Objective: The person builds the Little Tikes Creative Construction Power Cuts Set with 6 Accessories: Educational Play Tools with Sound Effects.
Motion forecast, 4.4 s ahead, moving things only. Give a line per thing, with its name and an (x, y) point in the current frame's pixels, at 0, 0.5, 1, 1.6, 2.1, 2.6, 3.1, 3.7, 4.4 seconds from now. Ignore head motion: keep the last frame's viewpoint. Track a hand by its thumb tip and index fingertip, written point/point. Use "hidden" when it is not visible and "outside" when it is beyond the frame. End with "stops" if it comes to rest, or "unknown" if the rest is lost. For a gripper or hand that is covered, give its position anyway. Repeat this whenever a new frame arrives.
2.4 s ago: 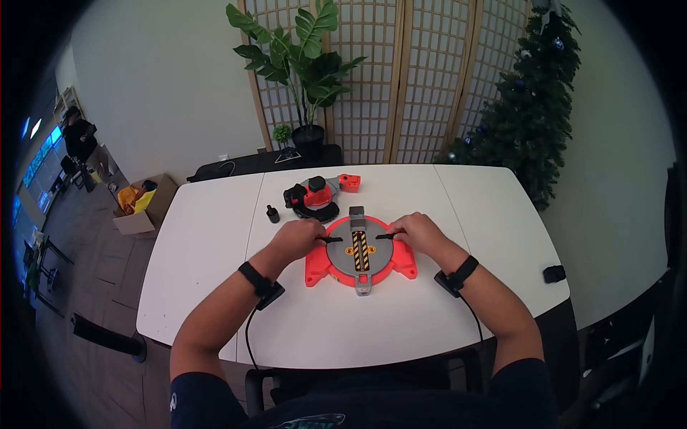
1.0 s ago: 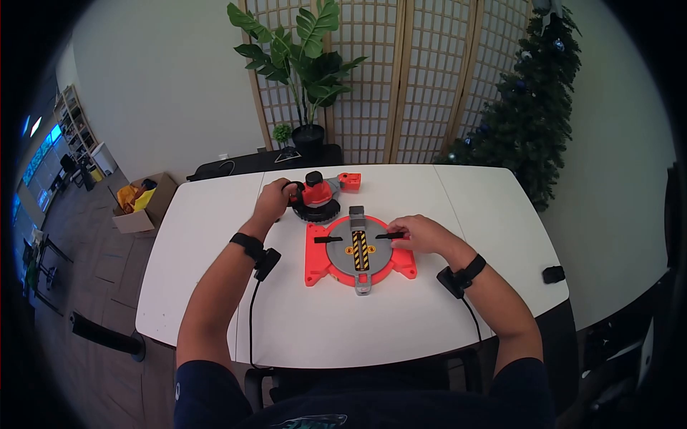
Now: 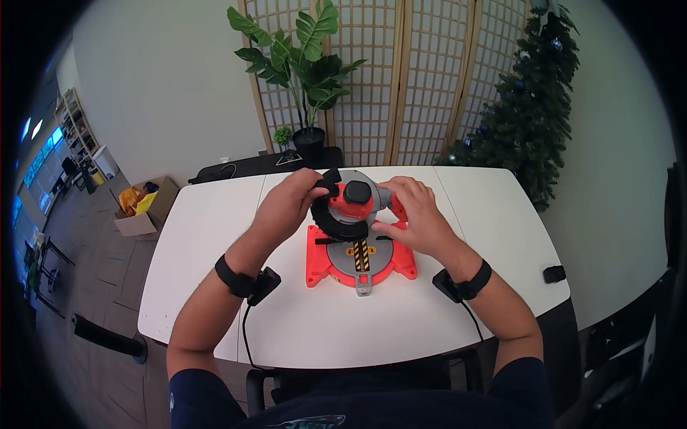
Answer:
black and orange toy saw head: (351, 204) (359, 220) (372, 191) (366, 195) (359, 211) (359, 211) (373, 199) (370, 197) (365, 200)
left hand: (324, 184)/(317, 179) (347, 204)/(338, 178) (346, 245)/(336, 209) (329, 219)/(320, 206) (323, 210)/(313, 197) (330, 209)/(323, 202) (354, 211)/(347, 197) (355, 215)/(355, 198) (359, 212)/(360, 190)
right hand: (378, 221)/(386, 182) (371, 223)/(374, 193) (398, 193)/(398, 177) (404, 208)/(408, 184) (392, 224)/(398, 221) (380, 233)/(389, 212) (394, 194)/(412, 197) (392, 183)/(402, 183) (385, 186)/(392, 181)

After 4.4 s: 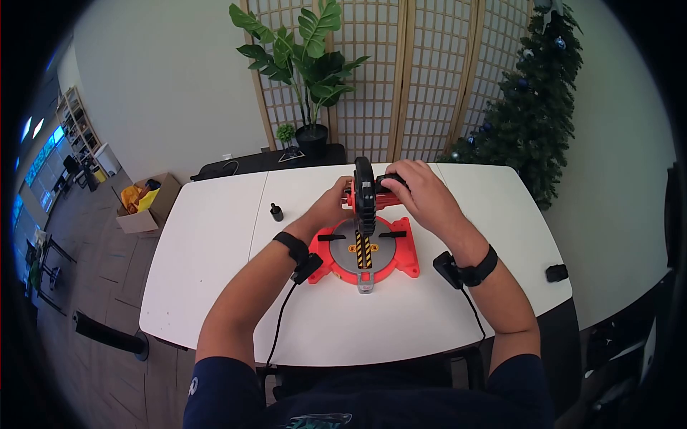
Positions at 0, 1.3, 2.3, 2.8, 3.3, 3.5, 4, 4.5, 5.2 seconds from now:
black and orange toy saw head: (366, 195) (368, 200) (371, 206) (372, 209) (376, 224) (376, 228) (374, 228) (371, 220) (365, 196)
left hand: (361, 207)/(362, 186) (352, 223)/(355, 197) (354, 222)/(352, 206) (354, 222)/(353, 205) (349, 246)/(322, 203) (351, 280)/(321, 233) (344, 270)/(327, 224) (341, 267)/(328, 222) (334, 263)/(328, 218)
right hand: (386, 180)/(393, 175) (386, 185)/(393, 177) (387, 192)/(401, 188) (391, 201)/(410, 196) (398, 235)/(416, 228) (397, 245)/(412, 237) (388, 264)/(405, 246) (396, 242)/(407, 226) (403, 187)/(395, 176)

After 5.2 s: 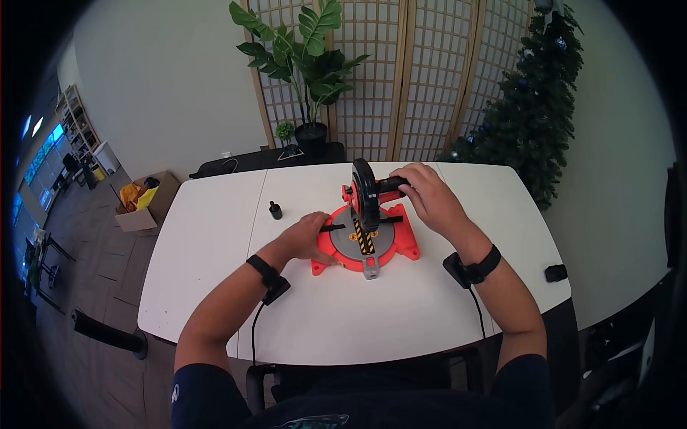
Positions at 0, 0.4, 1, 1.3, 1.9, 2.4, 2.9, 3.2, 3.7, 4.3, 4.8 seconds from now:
orange and gray toy miter saw base: (364, 236) (363, 236) (363, 236) (363, 236) (363, 236) (363, 236) (363, 236) (364, 236) (362, 234) (358, 225) (357, 222)
black and orange toy saw head: (367, 194) (367, 195) (367, 195) (367, 195) (367, 195) (367, 195) (367, 195) (367, 195) (364, 193) (361, 184) (360, 182)
small black screw knob: (276, 210) (276, 210) (276, 210) (275, 211) (290, 208) (343, 240) (381, 253) (395, 253) (396, 236) (382, 265) (377, 273)
left hand: (335, 262)/(329, 217) (331, 250)/(320, 211) (273, 209)/(271, 190) (276, 213)/(277, 202) (291, 204)/(289, 197) (335, 243)/(345, 229) (344, 251)/(343, 220) (327, 262)/(322, 213) (327, 261)/(321, 211) (325, 251)/(319, 203) (326, 248)/(318, 201)
right hand: (406, 185)/(398, 174) (404, 196)/(407, 168) (432, 204)/(430, 175) (434, 204)/(430, 175) (413, 223)/(428, 219) (377, 261)/(378, 244) (379, 265)/(380, 248) (392, 261)/(394, 248) (394, 242)/(400, 231) (379, 259)/(383, 265) (374, 267)/(379, 274)

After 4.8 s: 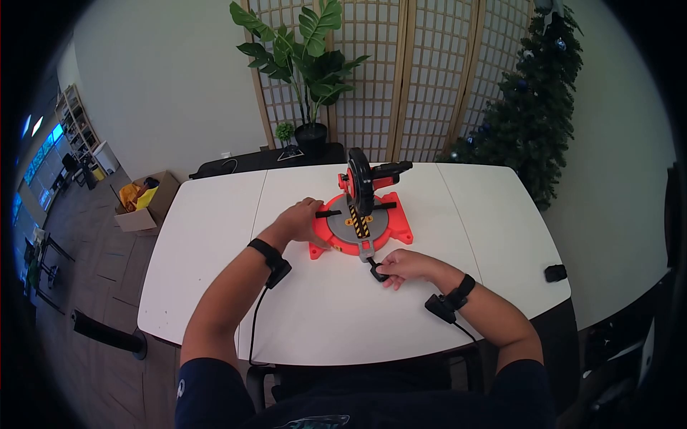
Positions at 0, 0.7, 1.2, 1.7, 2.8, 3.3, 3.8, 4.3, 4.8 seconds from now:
small black screw knob: (379, 272) (382, 263) (388, 257) stops
right hand: (376, 266)/(380, 273) (374, 267)/(386, 258) (382, 263)/(391, 254) stops

